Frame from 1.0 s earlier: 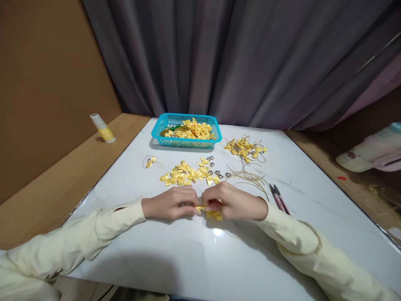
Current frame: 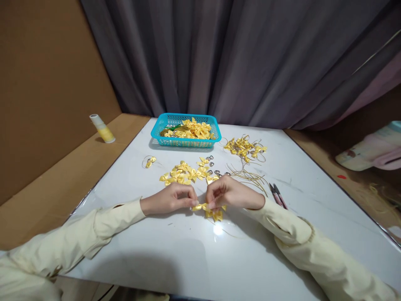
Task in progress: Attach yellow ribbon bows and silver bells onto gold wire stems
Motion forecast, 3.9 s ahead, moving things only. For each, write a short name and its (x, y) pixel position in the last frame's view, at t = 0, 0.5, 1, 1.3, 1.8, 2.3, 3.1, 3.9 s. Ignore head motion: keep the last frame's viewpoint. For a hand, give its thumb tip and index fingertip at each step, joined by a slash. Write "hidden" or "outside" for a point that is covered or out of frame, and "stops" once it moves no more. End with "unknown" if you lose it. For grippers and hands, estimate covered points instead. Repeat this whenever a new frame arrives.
yellow ribbon bow: (200, 207) (198, 203) (198, 205) (208, 205) (218, 203) (218, 203) (218, 203) hidden
yellow ribbon bow: (212, 178) (212, 178) (212, 178) (212, 178) (212, 178) (213, 179) (204, 189) (198, 192)
left hand: (199, 203)/(192, 208) (200, 196)/(200, 193) (199, 200)/(198, 204) (198, 194)/(202, 199) (199, 199)/(202, 201) (198, 220)/(211, 216) (196, 192)/(201, 184) (195, 189)/(198, 187)
right hand: (208, 208)/(212, 207) (204, 207)/(210, 206) (205, 206)/(209, 207) (214, 206)/(218, 209) (226, 196)/(226, 200) (219, 183)/(220, 182) (208, 187)/(208, 188) (199, 194)/(200, 193)

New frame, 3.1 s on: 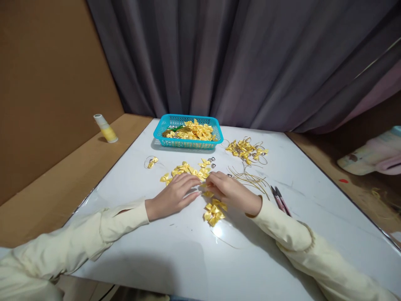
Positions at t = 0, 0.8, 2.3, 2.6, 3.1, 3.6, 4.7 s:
yellow ribbon bow: (206, 191) (200, 193) (199, 193) (198, 195) (200, 200) stops
left hand: (198, 194)/(203, 185) (197, 190)/(200, 188) (192, 193)/(196, 194) (192, 195)/(195, 195) (197, 197)/(196, 199) (200, 194)/(193, 201) (199, 204)/(194, 201)
right hand: (210, 188)/(210, 189) (201, 195)/(201, 195) (199, 196)/(203, 194) (199, 197)/(204, 195) (200, 199)/(204, 199) stops

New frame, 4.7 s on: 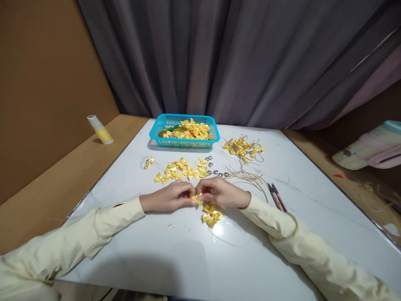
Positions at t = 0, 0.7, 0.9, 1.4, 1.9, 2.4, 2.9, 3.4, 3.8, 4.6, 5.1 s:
yellow ribbon bow: (197, 199) (199, 199) (198, 197) (197, 200) (202, 202) (214, 209) hidden hidden hidden hidden hidden
yellow ribbon bow: (201, 173) (201, 173) (201, 173) (201, 173) (201, 173) (201, 173) (195, 173) (196, 196) (195, 199) (195, 191) (193, 181)
left hand: (196, 203)/(191, 201) (195, 195)/(191, 202) (197, 191)/(191, 199) (196, 194)/(190, 200) (195, 188)/(194, 196) (194, 187)/(194, 197) (192, 181)/(192, 181) (193, 192)/(193, 191) (193, 195)/(193, 196) (189, 193)/(194, 194) (190, 179)/(189, 177)
right hand: (199, 198)/(201, 198) (201, 198)/(208, 197) (201, 198)/(206, 195) (201, 201)/(207, 200) (207, 206)/(213, 203) (210, 182)/(212, 180) (202, 175)/(198, 175) (197, 194)/(202, 189) (200, 199)/(202, 198) (204, 194)/(204, 201) (203, 183)/(198, 184)

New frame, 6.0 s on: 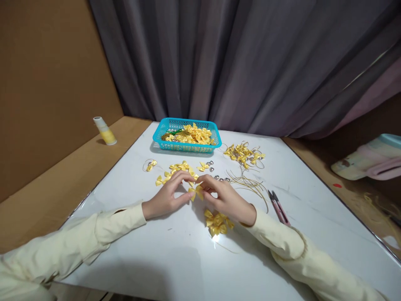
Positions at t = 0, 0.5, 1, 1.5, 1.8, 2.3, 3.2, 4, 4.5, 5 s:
yellow ribbon bow: (196, 191) (197, 192) (196, 194) (196, 196) (197, 199) (197, 199) (198, 204) (200, 207) stops
left hand: (194, 193)/(196, 183) (194, 192)/(196, 187) (194, 193)/(196, 187) (195, 195)/(196, 191) (193, 196)/(195, 194) (194, 198)/(195, 197) (196, 205)/(194, 202) (198, 208)/(191, 210) (198, 201)/(194, 206) (198, 203)/(191, 210)
right hand: (205, 193)/(196, 188) (205, 194)/(199, 190) (205, 195)/(200, 193) (205, 197)/(200, 193) (205, 199)/(202, 200) (205, 199)/(201, 197) (207, 204)/(203, 207) (202, 207)/(210, 206) (204, 205)/(209, 204) (205, 208)/(209, 208)

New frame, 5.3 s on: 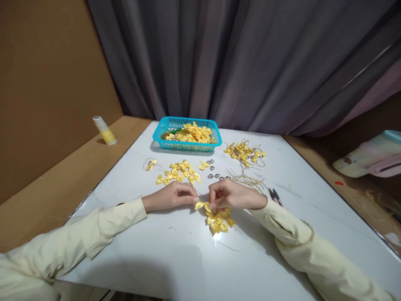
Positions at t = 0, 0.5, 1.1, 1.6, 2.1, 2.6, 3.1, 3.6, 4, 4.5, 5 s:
yellow ribbon bow: (204, 166) (204, 166) (200, 163) (195, 188) (200, 191) (199, 196) (198, 202) (200, 207) (201, 210) (201, 200) (200, 208)
left hand: (198, 200)/(196, 205) (198, 196)/(198, 204) (198, 194)/(198, 201) (200, 191)/(200, 191) (198, 190)/(199, 191) (195, 197)/(198, 193) (197, 206)/(195, 204) (199, 205)/(194, 208) (201, 208)/(193, 212) (200, 196)/(194, 203) (199, 199)/(191, 207)
right hand: (209, 209)/(216, 207) (222, 201)/(221, 196) (202, 166)/(202, 170) (200, 199)/(194, 191) (205, 192)/(204, 193) (205, 198)/(204, 200) (206, 202)/(204, 204) (205, 207)/(204, 208) (209, 210)/(213, 212) (203, 201)/(208, 201) (207, 210)/(211, 209)

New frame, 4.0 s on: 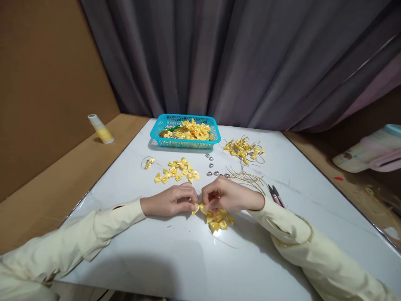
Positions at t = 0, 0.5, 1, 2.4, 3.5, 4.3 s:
yellow ribbon bow: (199, 208) (199, 198) (198, 207) (196, 203) (200, 206) (193, 218)
left hand: (199, 207)/(191, 211) (198, 194)/(192, 201) (197, 197)/(190, 205) (197, 195)/(197, 193) (197, 204)/(193, 205) (189, 179)/(188, 178)
right hand: (207, 208)/(211, 209) (201, 199)/(207, 199) (205, 208)/(209, 207) (202, 206)/(208, 204) (207, 208)/(212, 206) (197, 174)/(194, 172)

